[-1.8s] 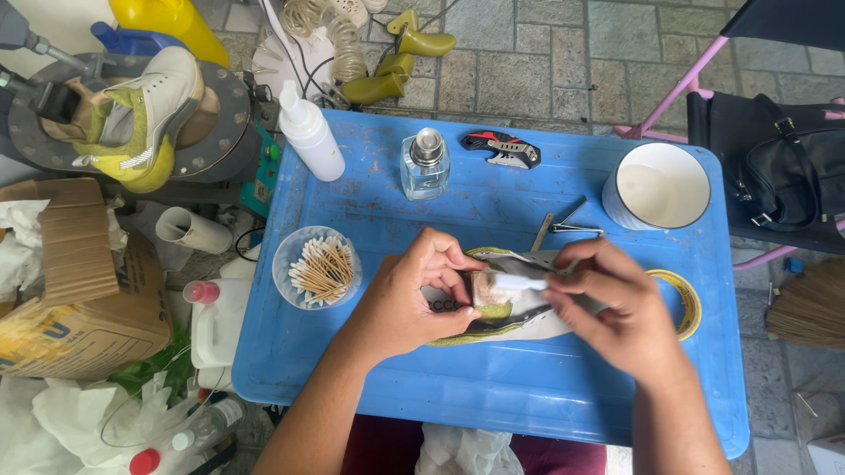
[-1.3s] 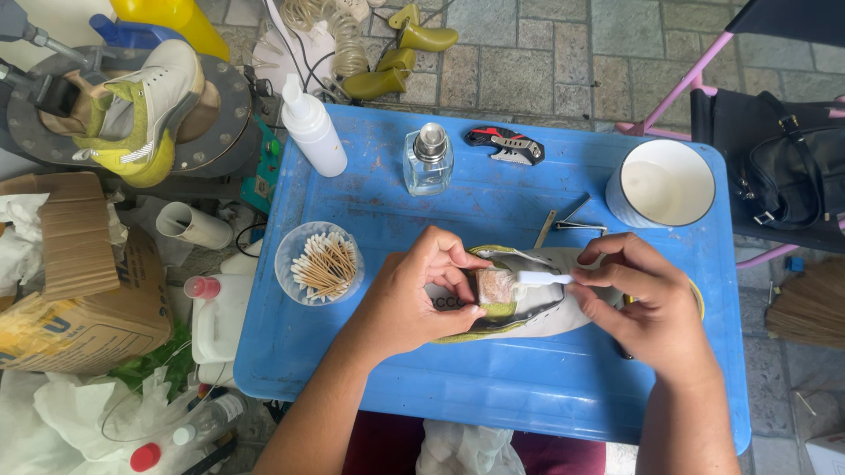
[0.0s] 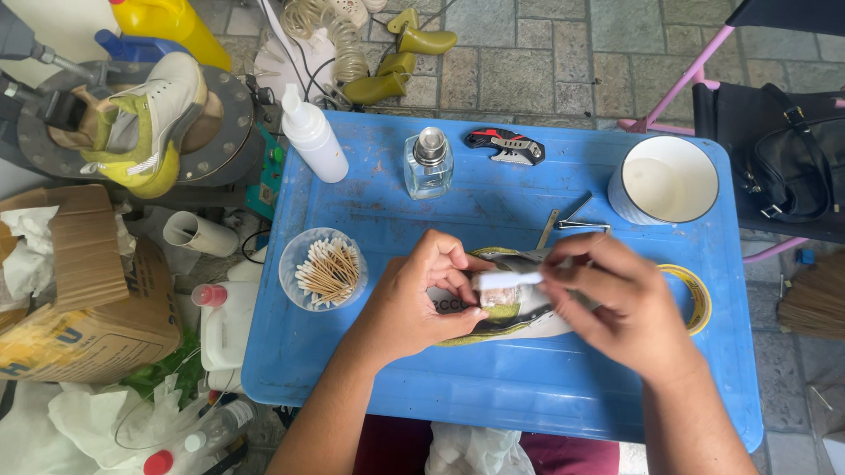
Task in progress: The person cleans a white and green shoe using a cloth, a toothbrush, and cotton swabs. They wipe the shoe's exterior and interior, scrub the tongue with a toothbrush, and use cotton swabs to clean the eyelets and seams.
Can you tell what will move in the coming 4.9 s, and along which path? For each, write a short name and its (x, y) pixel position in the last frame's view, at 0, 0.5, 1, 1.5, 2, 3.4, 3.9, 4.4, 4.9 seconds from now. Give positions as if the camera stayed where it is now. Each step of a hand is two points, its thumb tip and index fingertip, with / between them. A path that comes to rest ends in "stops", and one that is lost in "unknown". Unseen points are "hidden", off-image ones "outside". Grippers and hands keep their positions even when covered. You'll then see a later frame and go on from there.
white toothbrush: (526, 278) (536, 274) (535, 289) (533, 301) (520, 295) (533, 282) (530, 306) (529, 296) (551, 284)
right hand: (555, 292)/(555, 277) (566, 288)/(559, 271) (569, 309)/(563, 290) (559, 310)/(555, 297) (559, 305)/(558, 293) (557, 298)/(559, 284) (553, 312)/(551, 295) (560, 305)/(562, 294) (564, 304)/(564, 292)

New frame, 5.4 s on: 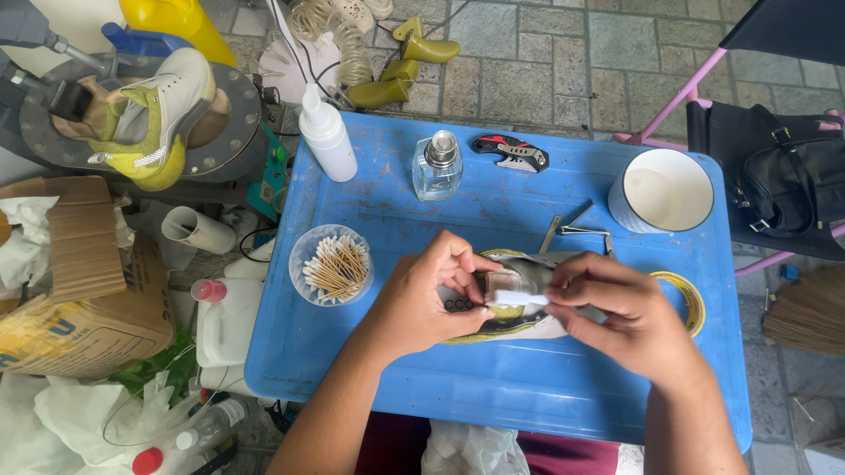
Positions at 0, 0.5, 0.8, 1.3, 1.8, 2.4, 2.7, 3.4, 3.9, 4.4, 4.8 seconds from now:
white and green ECCO shoe: (518, 301) (519, 293) (523, 294) (529, 290) (529, 294) (602, 289) (595, 291) (495, 308) (500, 301) (490, 314) (496, 316)
white toothbrush: (535, 300) (688, 298) (692, 303) (698, 327) stops
white cloth: (473, 450) (473, 450) (473, 450) (473, 450) (462, 453) (528, 289) (512, 284) (546, 278) (559, 283) (550, 272) (549, 270)
left hand: (488, 313)/(464, 268) (486, 305)/(464, 272) (487, 308)/(465, 273) (491, 306)/(470, 272) (492, 309)/(469, 274) (495, 317)/(475, 265) (491, 308)/(478, 256) (491, 311)/(479, 266) (487, 309)/(474, 259) (497, 317)/(484, 231) (506, 301)/(497, 270)
right hand: (557, 315)/(556, 299) (678, 309)/(686, 299) (685, 315)/(705, 306) (483, 461)/(497, 418) outside/(481, 466) (514, 322)/(545, 257) (487, 322)/(491, 277) (509, 311)/(514, 281) (519, 303)/(527, 290) (506, 293)/(542, 243) (532, 292)/(560, 233)

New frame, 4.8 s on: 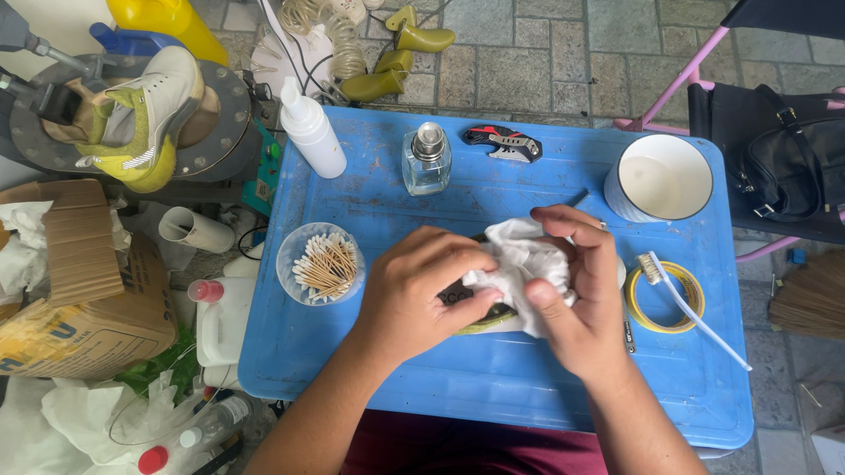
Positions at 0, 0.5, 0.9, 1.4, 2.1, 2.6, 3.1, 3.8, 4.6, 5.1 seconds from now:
white cloth: (522, 269) (532, 270) (475, 222) (509, 262) (131, 355) hidden hidden hidden hidden hidden
cotton swab: hidden hidden hidden hidden hidden hidden hidden (320, 228) (559, 222) (554, 216)
left hand: (497, 296)/(486, 266) (520, 308)/(495, 257) (479, 258)/(439, 202) (495, 285)/(506, 227) (160, 370)/(136, 340) (278, 276)/(272, 262) (347, 242)/(339, 234) (336, 227)/(326, 222) (564, 313)/(565, 288) (506, 368)/(512, 339)
right hand: (522, 287)/(549, 226) (544, 292)/(548, 257) (594, 285)/(627, 242) (568, 275)/(585, 246) (569, 285)/(581, 267) (596, 284)/(600, 278) (604, 273)/(606, 264) (592, 268)/(593, 259) (551, 247)/(543, 220) (539, 230)/(540, 226)

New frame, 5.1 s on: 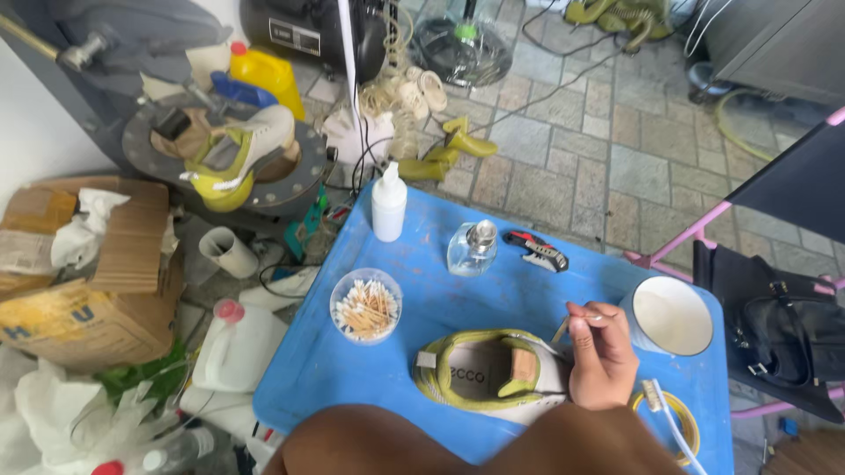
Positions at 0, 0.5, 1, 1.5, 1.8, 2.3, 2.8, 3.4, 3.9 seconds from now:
cotton swab: (591, 317) (588, 312) (628, 339) (623, 335) (610, 338) stops
left hand: (580, 441)/(586, 416) (506, 259)/(493, 222) (506, 242)/(493, 220) stops
right hand: (576, 326)/(577, 322) (601, 316)/(583, 307) (625, 340)/(618, 334) (625, 335)/(614, 329) (609, 336)/(597, 332) stops

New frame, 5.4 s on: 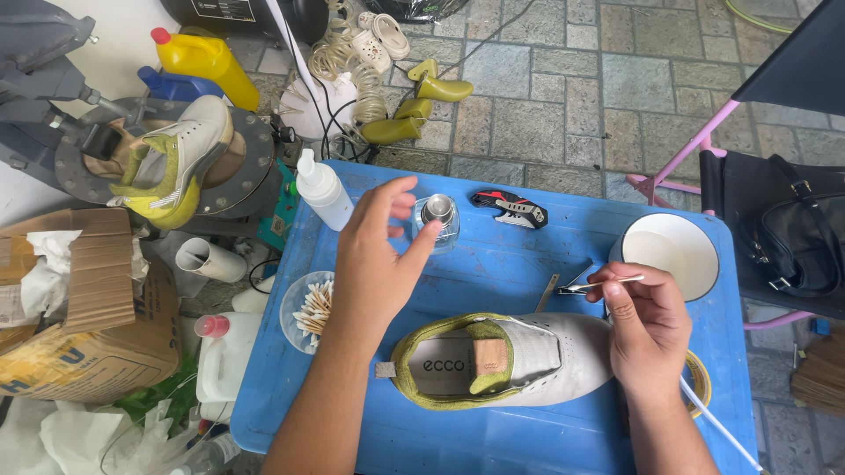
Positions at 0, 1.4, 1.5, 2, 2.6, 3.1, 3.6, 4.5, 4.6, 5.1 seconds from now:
cotton swab: (606, 282) (472, 205) (472, 207) (555, 217) (587, 276) (568, 308) (542, 314) (532, 322) (531, 321) (523, 317)
left hand: (438, 225)/(414, 181) (500, 315)/(492, 304) (503, 312)/(494, 303) (494, 299)/(495, 293) (509, 319)/(515, 289) (514, 307)/(508, 289) (502, 314)/(511, 306) (495, 314)/(514, 304) stops
right hand: (611, 287)/(615, 273) (464, 213)/(467, 198) (466, 215)/(468, 200) (565, 223)/(563, 215) (595, 282)/(597, 276) (565, 310)/(576, 309) (552, 320)/(562, 312) (539, 334)/(552, 337) (538, 333)/(551, 336) (535, 329)/(546, 330)

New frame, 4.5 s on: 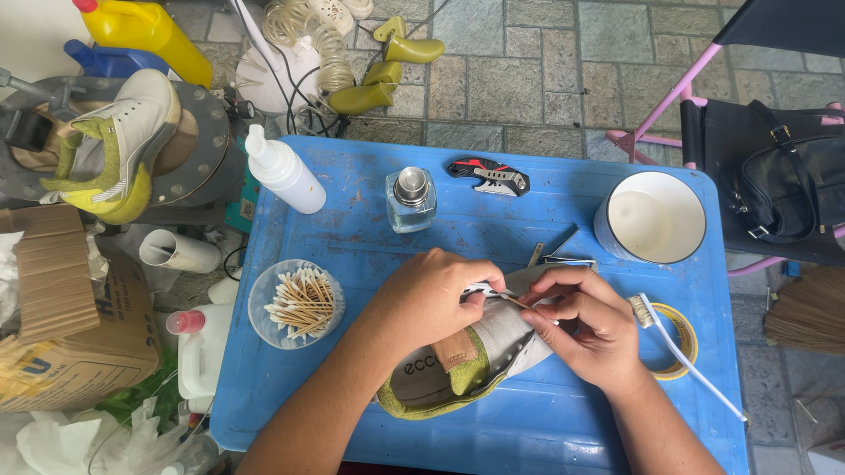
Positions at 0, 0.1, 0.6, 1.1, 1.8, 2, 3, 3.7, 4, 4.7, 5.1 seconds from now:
cotton swab: (520, 303) (519, 302) (511, 299) (510, 297) (513, 294) (515, 292) (515, 295) (516, 293) (516, 292) (520, 294) (508, 291)
right hand: (528, 315)/(542, 318) (527, 314)/(540, 317) (523, 311)/(535, 311) (523, 309)/(532, 310) (524, 305)/(533, 305) (527, 300)/(540, 303) (524, 303)/(536, 308) (527, 298)/(539, 303) (525, 296)/(542, 301) (526, 295)/(541, 298) (518, 295)/(533, 298)

